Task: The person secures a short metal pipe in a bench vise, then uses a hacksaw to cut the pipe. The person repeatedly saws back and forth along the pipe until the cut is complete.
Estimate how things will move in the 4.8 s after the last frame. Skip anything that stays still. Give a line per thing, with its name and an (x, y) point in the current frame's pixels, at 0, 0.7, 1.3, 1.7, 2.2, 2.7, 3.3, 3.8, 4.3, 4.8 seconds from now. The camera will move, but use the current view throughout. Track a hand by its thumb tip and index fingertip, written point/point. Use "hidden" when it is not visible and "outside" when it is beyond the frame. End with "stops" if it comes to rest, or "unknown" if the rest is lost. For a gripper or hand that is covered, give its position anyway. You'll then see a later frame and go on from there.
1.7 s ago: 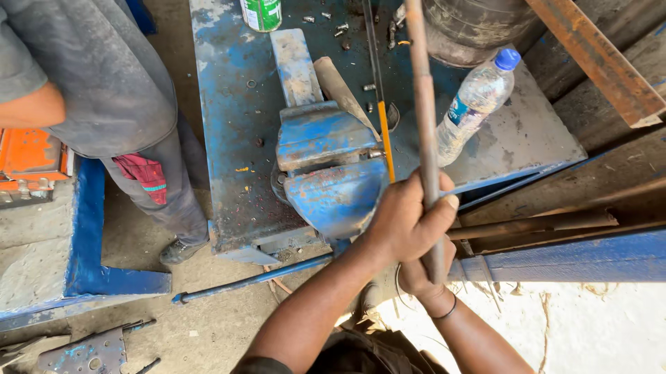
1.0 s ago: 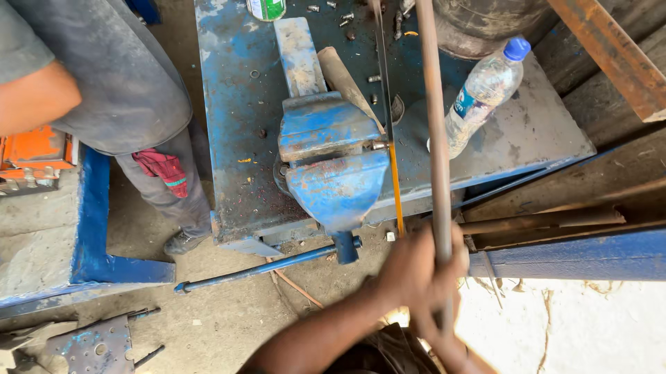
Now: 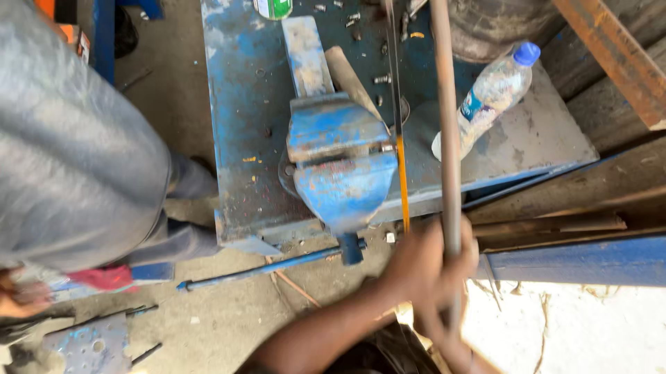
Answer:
hacksaw with rusty tubular frame: (450, 135) (459, 166) (450, 96) (453, 168) (446, 140) (445, 117) (417, 170) (420, 126) (430, 147) (429, 155)
left hand: (469, 257)/(460, 241) (482, 275)/(470, 259) (466, 227)/(457, 217) (480, 286)/(469, 260) (467, 265)/(457, 251) (460, 238)/(450, 228) (441, 285)/(430, 288) (434, 230)/(425, 252) (444, 244)/(431, 264) (444, 257)/(430, 272)
right hand: (448, 279)/(452, 261) (435, 297)/(450, 273) (418, 263)/(435, 236) (428, 301)/(444, 274) (413, 292)/(426, 261) (407, 269)/(411, 249) (393, 293)/(401, 271) (397, 264)/(406, 239) (409, 272)/(408, 248) (437, 273)/(423, 272)

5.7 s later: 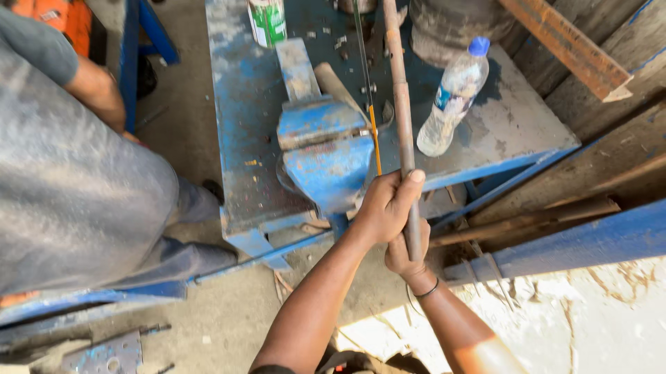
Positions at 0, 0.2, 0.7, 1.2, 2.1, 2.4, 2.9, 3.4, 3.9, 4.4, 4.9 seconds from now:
hacksaw with rusty tubular frame: (401, 88) (422, 181) (428, 177) (429, 159) (417, 89) (424, 125) (427, 156) (428, 165) (426, 165) (430, 170) (426, 160)
left hand: (421, 184)/(417, 206) (438, 251)/(431, 268) (444, 251)/(434, 266) (446, 237)/(435, 256) (431, 188)/(423, 210) (440, 217)/(429, 238) (442, 234)/(430, 257) (444, 236)/(433, 256) (444, 240)/(432, 262) (444, 238)/(434, 259) (444, 224)/(437, 250)
right hand: (393, 233)/(397, 223) (422, 275)/(418, 269) (448, 263)/(435, 268) (433, 263)/(430, 250) (400, 229)/(406, 215) (405, 247)/(408, 236) (408, 263)/(410, 253) (410, 267)/(410, 256) (409, 272)/(409, 259) (412, 269)/(407, 264) (429, 262)/(421, 258)

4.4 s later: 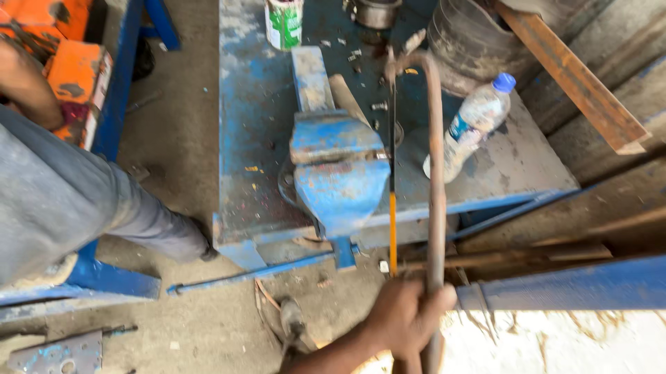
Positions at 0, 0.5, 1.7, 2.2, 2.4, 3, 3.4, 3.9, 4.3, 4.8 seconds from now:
hacksaw with rusty tubular frame: (438, 199) (436, 190) (424, 135) (416, 147) (416, 166) (421, 223) (416, 157) (422, 139) (427, 112) (434, 119)
left hand: (454, 276)/(438, 294) (457, 263)/(443, 287) (432, 236)/(419, 257) (429, 230)/(413, 256) (429, 258)/(415, 281) (446, 292)/(434, 305) (422, 252)/(402, 276) (434, 230)/(418, 254) (431, 211)/(417, 232) (436, 215)/(422, 235)
right hand: (408, 298)/(402, 292) (426, 293)/(417, 287) (390, 278)/(393, 265) (377, 278)/(386, 259) (390, 295)/(388, 284) (399, 311)/(391, 300) (396, 288)/(390, 277) (402, 264)/(395, 263) (386, 259)/(392, 246) (390, 263)/(396, 244)

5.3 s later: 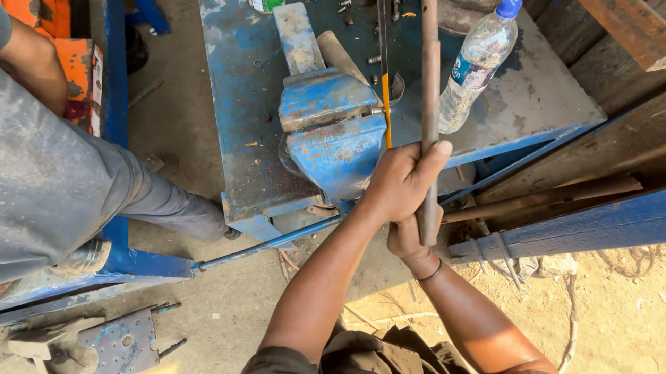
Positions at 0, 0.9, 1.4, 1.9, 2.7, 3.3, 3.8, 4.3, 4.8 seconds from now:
hacksaw with rusty tubular frame: (431, 50) (422, 86) (423, 81) (427, 85) (432, 122) (435, 152) (431, 157) (425, 154) (425, 154)
left hand: (446, 157)/(432, 183) (443, 186)/(427, 211) (442, 181)/(425, 204) (446, 181)/(427, 206) (451, 209)/(432, 233) (451, 234)/(431, 254) (451, 229)/(429, 248) (444, 227)/(421, 248) (448, 225)/(427, 251)
right hand: (403, 213)/(403, 199) (406, 224)/(402, 210) (404, 226)/(402, 214) (405, 229)/(405, 211) (413, 248)/(410, 234) (413, 255)/(407, 243) (404, 261)/(403, 243) (432, 236)/(413, 238) (405, 256)/(398, 248)

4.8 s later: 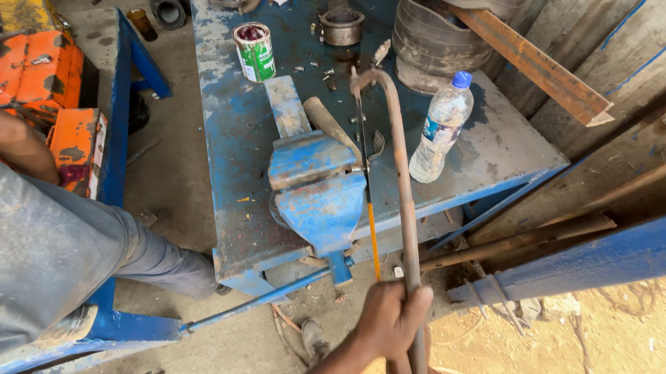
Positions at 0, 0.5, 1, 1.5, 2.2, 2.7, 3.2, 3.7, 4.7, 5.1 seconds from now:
hacksaw with rusty tubular frame: (407, 206) (409, 201) (408, 203) (414, 190) (401, 113) (395, 115) (398, 121) (397, 142) (391, 220) (421, 224)
left hand: (431, 275)/(415, 302) (434, 276)/(417, 299) (430, 273)/(417, 297) (434, 268)/(413, 293) (419, 207)/(409, 230) (415, 208)/(407, 233) (416, 210)/(404, 236) (415, 229)/(405, 252) (427, 321)/(411, 331) (451, 341)/(432, 343)
right hand: (397, 306)/(390, 298) (395, 311)/(393, 290) (422, 288)/(400, 293) (415, 289)/(402, 286) (387, 253)/(390, 240) (389, 257)/(384, 241) (383, 262)/(389, 236) (378, 278)/(383, 256) (398, 341)/(398, 320) (383, 356)/(383, 340)

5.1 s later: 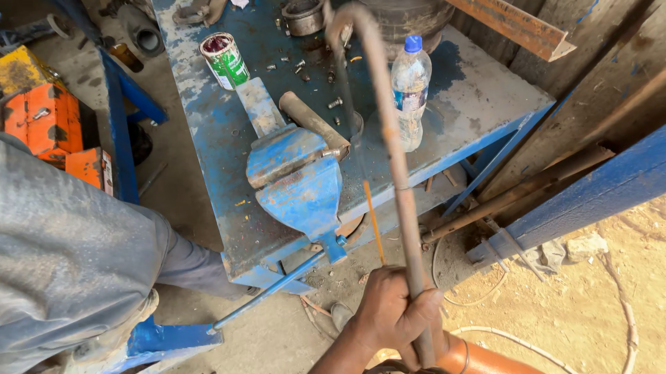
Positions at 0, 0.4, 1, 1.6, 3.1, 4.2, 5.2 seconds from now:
hacksaw with rusty tubular frame: (404, 192) (378, 214) (360, 210) (370, 210) (339, 203) (342, 198) (351, 131)
left hand: (438, 294)/(426, 300) (415, 278)/(416, 297) (399, 272)/(401, 291) (407, 270)/(410, 290) (392, 287)/(394, 297) (387, 256)/(390, 276) (391, 205)/(386, 226)
right hand: (392, 322)/(390, 307) (401, 338)/(400, 329) (393, 331)/(395, 324) (404, 332)/(403, 324) (392, 329)/(382, 313) (378, 299)/(371, 294) (363, 254)/(365, 239)

